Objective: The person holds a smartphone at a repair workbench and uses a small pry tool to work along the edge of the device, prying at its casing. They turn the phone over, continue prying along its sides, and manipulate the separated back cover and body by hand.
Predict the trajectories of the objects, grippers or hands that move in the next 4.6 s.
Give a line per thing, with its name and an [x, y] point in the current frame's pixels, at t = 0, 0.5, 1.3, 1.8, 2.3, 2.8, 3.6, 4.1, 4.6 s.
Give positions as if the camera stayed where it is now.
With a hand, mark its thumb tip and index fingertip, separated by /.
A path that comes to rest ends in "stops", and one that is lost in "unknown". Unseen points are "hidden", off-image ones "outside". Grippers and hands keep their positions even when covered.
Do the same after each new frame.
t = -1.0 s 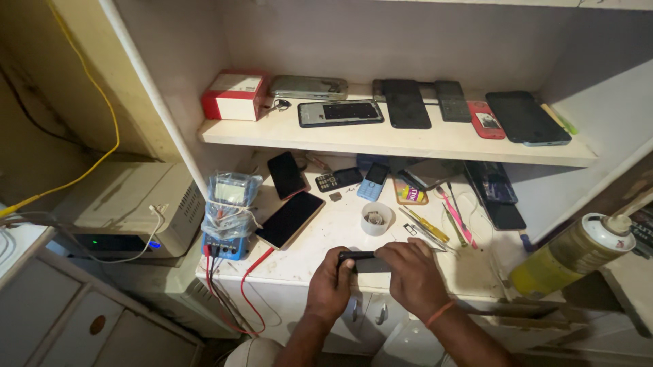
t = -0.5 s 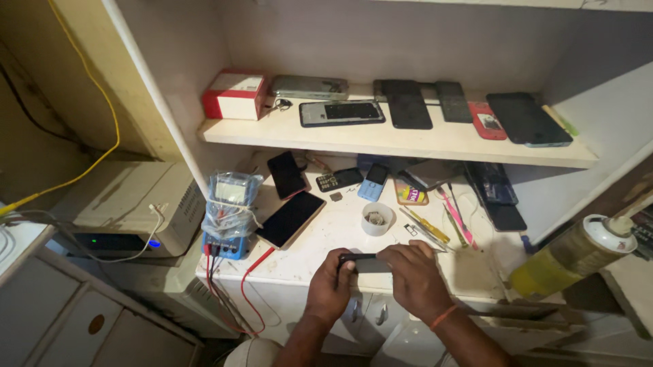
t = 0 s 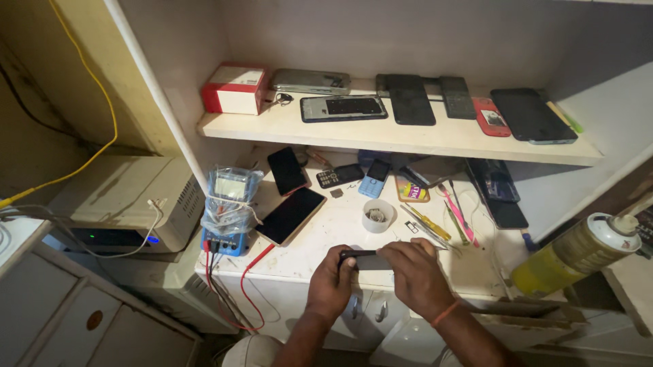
black smartphone: [369, 260] [369, 259] [369, 258] [369, 260] [367, 260] [363, 252] [387, 246] [381, 249] [387, 249]
left hand: [351, 257]/[351, 251] [351, 259]/[350, 251] [350, 257]/[348, 251] [351, 255]/[350, 252] [350, 257]/[348, 250] [353, 258]/[352, 248] [381, 239]/[384, 230] [385, 227]/[384, 215] [385, 223]/[384, 214]
right hand: [399, 266]/[381, 251] [398, 264]/[379, 251] [396, 262]/[378, 251] [396, 264]/[379, 254] [378, 259]/[378, 255] [375, 249]/[373, 243] [397, 232]/[395, 220] [395, 227]/[396, 215] [396, 226]/[395, 215]

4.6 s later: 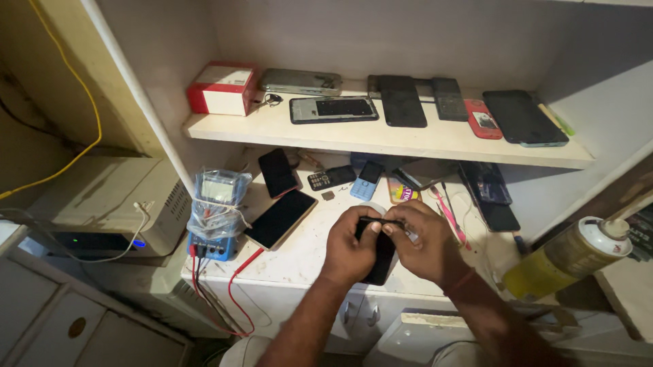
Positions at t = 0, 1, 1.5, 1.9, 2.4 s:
black smartphone: [380, 252] [375, 252] [375, 261] [370, 258] [362, 257]
left hand: [377, 226]/[376, 217] [375, 251]/[384, 237] [370, 270]/[380, 256] [350, 258]/[356, 247] [354, 254]/[359, 247]
right hand: [388, 229]/[387, 218] [393, 256]/[395, 248] [392, 259]/[389, 252] [390, 257]/[388, 249] [376, 255]/[369, 249]

